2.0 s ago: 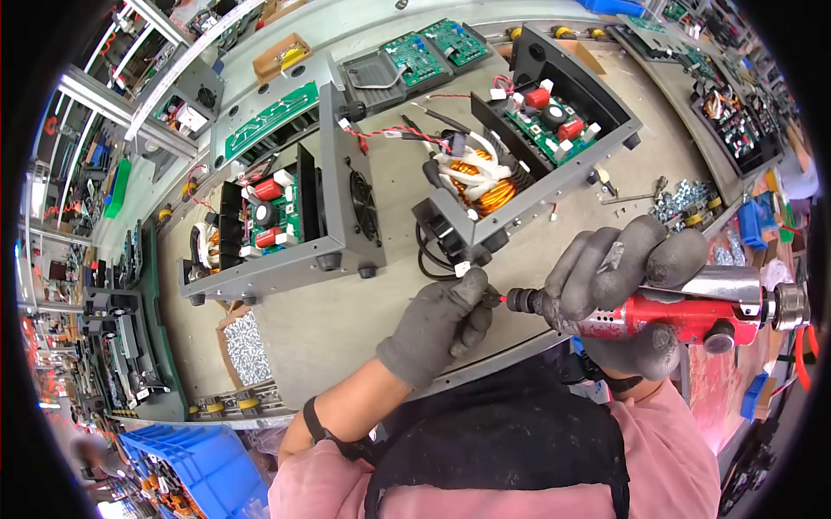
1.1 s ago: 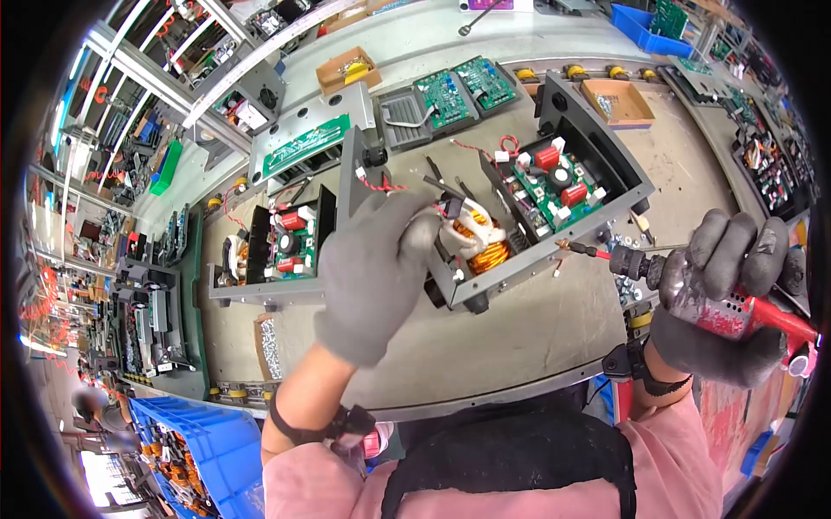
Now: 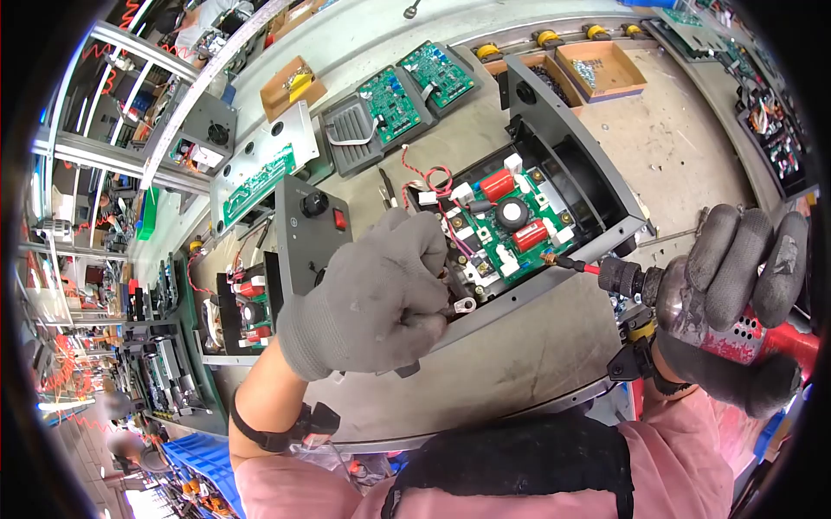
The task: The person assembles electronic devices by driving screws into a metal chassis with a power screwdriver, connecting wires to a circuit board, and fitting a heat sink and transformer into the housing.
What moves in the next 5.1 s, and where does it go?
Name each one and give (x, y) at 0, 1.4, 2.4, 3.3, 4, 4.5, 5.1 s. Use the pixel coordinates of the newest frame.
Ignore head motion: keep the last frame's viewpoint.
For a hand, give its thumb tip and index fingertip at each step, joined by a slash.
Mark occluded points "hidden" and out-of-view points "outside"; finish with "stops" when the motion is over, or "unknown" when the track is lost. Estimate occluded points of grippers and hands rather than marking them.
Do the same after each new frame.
red pneumatic screwdriver: (734, 331) (722, 343) (528, 200) (369, 239) outside (720, 352) (628, 205)
dark metal chassis with circuit board and coil: (500, 234) (480, 242) (454, 258) (402, 294) (430, 297) (452, 252) (460, 296)
brass screw: (549, 258) (525, 278) hidden hidden hidden hidden hidden
brass screw: hidden hidden hidden hidden hidden (296, 307) (312, 274)
left hand: (428, 317)/(419, 315) (414, 287)/(404, 287) (410, 305)/(422, 280) (343, 235)/(375, 226) (358, 198)/(409, 243) (375, 202)/(387, 212) (384, 286)/(386, 272)

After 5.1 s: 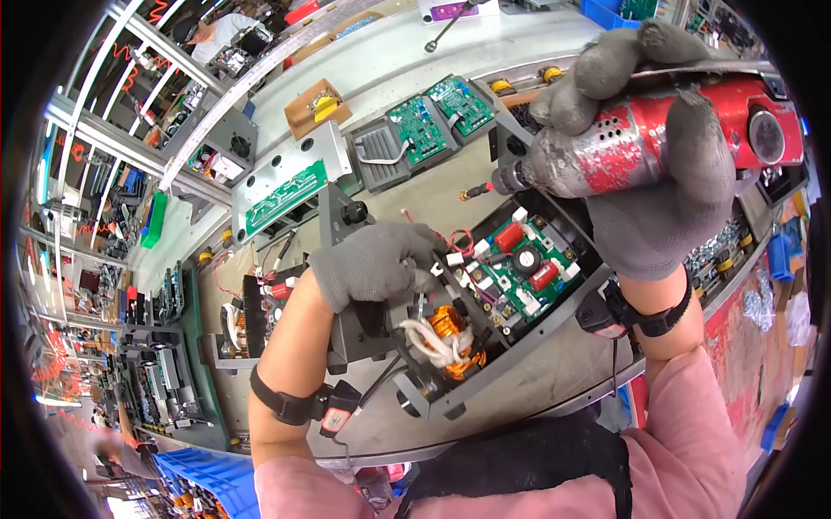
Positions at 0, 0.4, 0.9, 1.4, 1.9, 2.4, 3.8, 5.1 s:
red pneumatic screwdriver: (643, 140) (668, 246) (626, 287) (571, 271) (442, 337) outside hidden hidden
dark metal chassis with circuit board and coil: (493, 292) (515, 333) (520, 354) (520, 359) (521, 356) (553, 349) (602, 304) (671, 315)
dark metal chassis with circuit board and coil: (279, 305) (279, 305) (279, 305) (279, 305) (279, 305) (279, 305) (291, 315) (360, 409)
brass screw: (465, 195) (514, 297) hidden hidden hidden hidden hidden hidden
left hand: (427, 281)/(425, 272) (446, 355)/(445, 348) (470, 347)/(477, 350) (455, 324)/(447, 319) (469, 333)/(479, 314) (474, 320)/(484, 273) (268, 298)/(262, 292) (348, 448)/(329, 445)
right hand: (732, 128)/(651, 7) (754, 271)/(696, 134) (607, 331)/(570, 218) (463, 319)/(449, 250) (405, 385)/(392, 320) (548, 391)/(551, 247) (562, 175)/(561, 149) (760, 312)/(764, 293)

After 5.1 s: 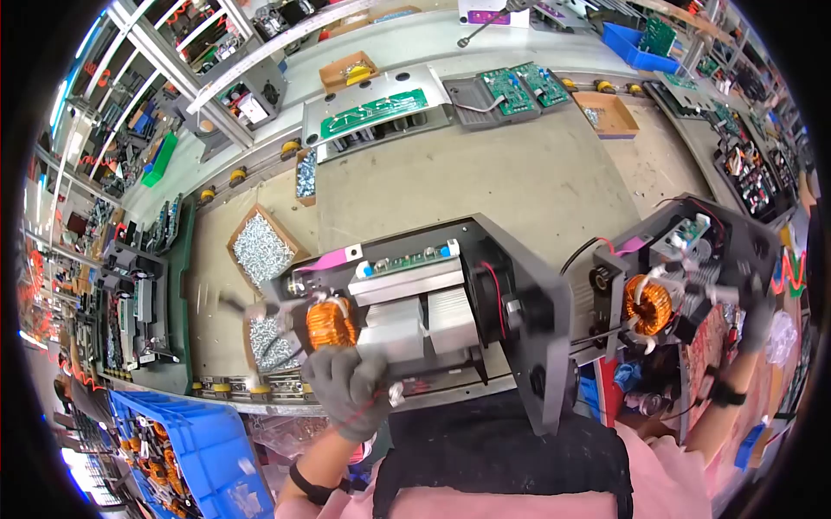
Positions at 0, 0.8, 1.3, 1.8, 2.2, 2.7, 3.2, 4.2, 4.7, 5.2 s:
dark metal chassis with circuit board and coil: (678, 279) (619, 141) (619, 141) (619, 141) (619, 141) (619, 141) (619, 141) (626, 151) stops
dark metal chassis with circuit board and coil: (415, 318) (514, 306) (562, 292) (575, 265) (568, 257) (572, 251) (589, 265) (582, 261) stops
left hand: (391, 370)/(376, 358) (475, 371)/(487, 370) (521, 350)/(538, 335) (457, 391)/(485, 362) (489, 206)/(501, 172) (518, 209)/(518, 191) (542, 234)/(525, 218) (585, 77)/(569, 74) (586, 78)/(596, 77) (568, 71)/(577, 65)
right hand: (750, 283)/(753, 270) (649, 279)/(651, 273) (646, 304)/(646, 237) (560, 205)/(551, 192) (532, 209)/(526, 198) (546, 299)/(537, 282) (591, 163)/(592, 172) (635, 111)/(621, 97) (607, 105)/(602, 94) (600, 94)/(596, 84)

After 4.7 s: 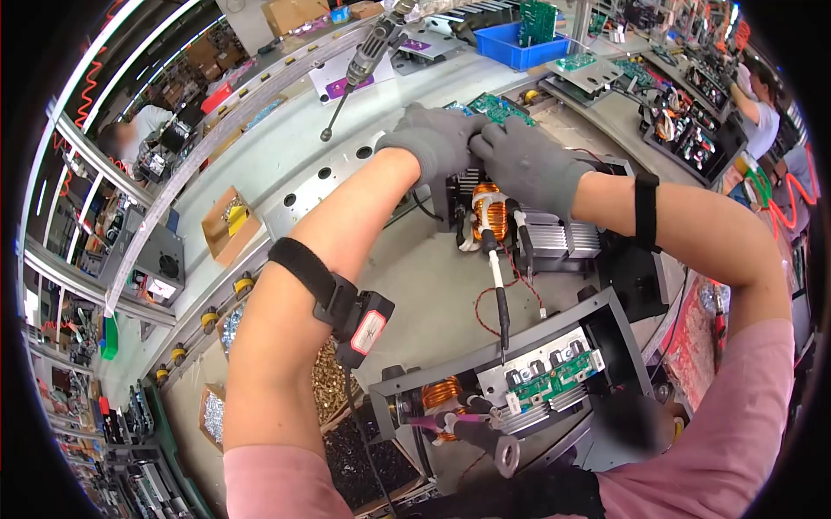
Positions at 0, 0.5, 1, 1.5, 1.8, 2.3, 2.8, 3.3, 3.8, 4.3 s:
dark metal chassis with circuit board and coil: (545, 223) (544, 221) (548, 222) (556, 231) (559, 224) (560, 224) (567, 233) (559, 212) stops
left hand: (466, 147)/(479, 135) (440, 147)/(452, 128) (451, 173)/(447, 161) (474, 220)/(467, 184) (488, 225)/(486, 201) (507, 207)/(494, 202) (484, 232)/(483, 200) (249, 363)/(251, 354) (243, 352)/(243, 337) (211, 342)/(211, 334)
right hand: (503, 173)/(493, 158) (491, 157)/(483, 143) (483, 169)/(476, 156) (508, 198)/(497, 181) (544, 258)/(520, 252) (562, 172)/(562, 172) (658, 187)/(659, 121) (712, 348)/(730, 332) (751, 320)/(745, 316) unknown

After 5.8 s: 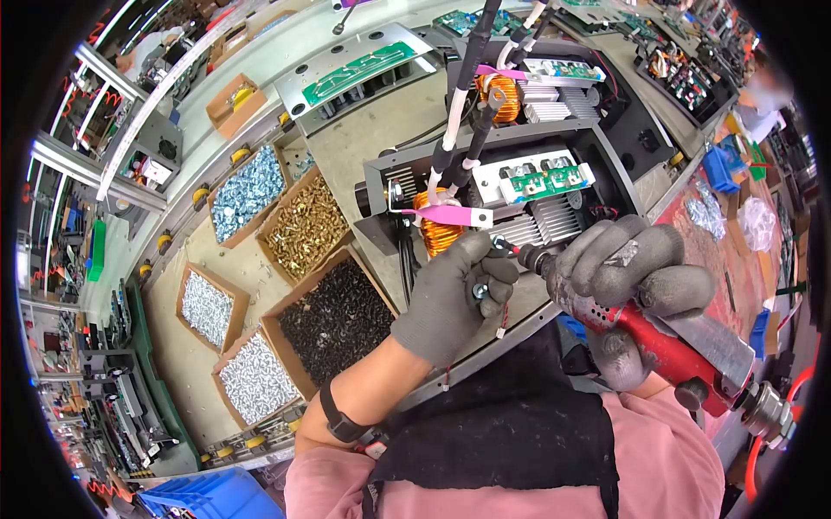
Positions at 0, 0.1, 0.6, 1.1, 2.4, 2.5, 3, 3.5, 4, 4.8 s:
red pneumatic screwdriver: (656, 335) (652, 322) (619, 225) (618, 170) (541, 33) (601, 57) hidden hidden hidden hidden
dark metal chassis with circuit board and coil: (513, 208) (513, 208) (508, 208) (511, 208) (504, 196) (505, 192) (498, 199) (503, 177) (510, 194) (515, 180)
silver-blue bolt: (497, 243) (495, 236) (470, 219) (465, 203) hidden hidden hidden hidden hidden hidden
silver-blue bolt: (479, 291) (477, 284) hidden hidden (385, 161) hidden hidden hidden hidden (620, 83)
left hand: (481, 233)/(500, 254) (481, 231)/(499, 252) (450, 207)/(448, 197) (456, 209)/(454, 189) (414, 159)/(414, 131) (388, 154)/(388, 125) (402, 165)/(421, 159) (408, 163)/(418, 164) (410, 191)/(434, 192) (633, 68)/(637, 91)
right hand: (592, 354)/(648, 299) (591, 349)/(644, 287) (572, 236)/(595, 142) (555, 170)/(562, 82) (486, 71)/(491, 43) (551, 82)/(538, 57) (719, 130)/(656, 85) (783, 159)/(734, 54) (706, 184)/(776, 110) unknown

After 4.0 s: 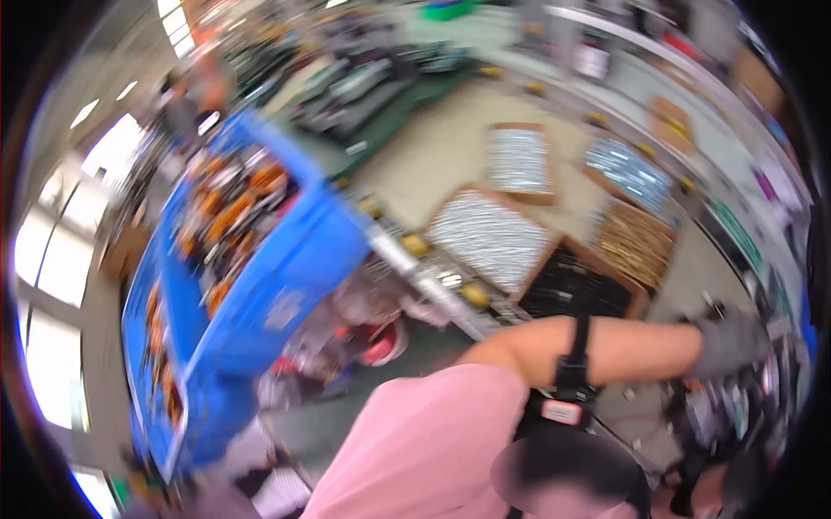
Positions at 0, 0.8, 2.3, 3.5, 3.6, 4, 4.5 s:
dark metal chassis with circuit board and coil: (721, 402) (725, 400) (725, 400) (725, 400) (725, 400) (725, 400) (725, 384)

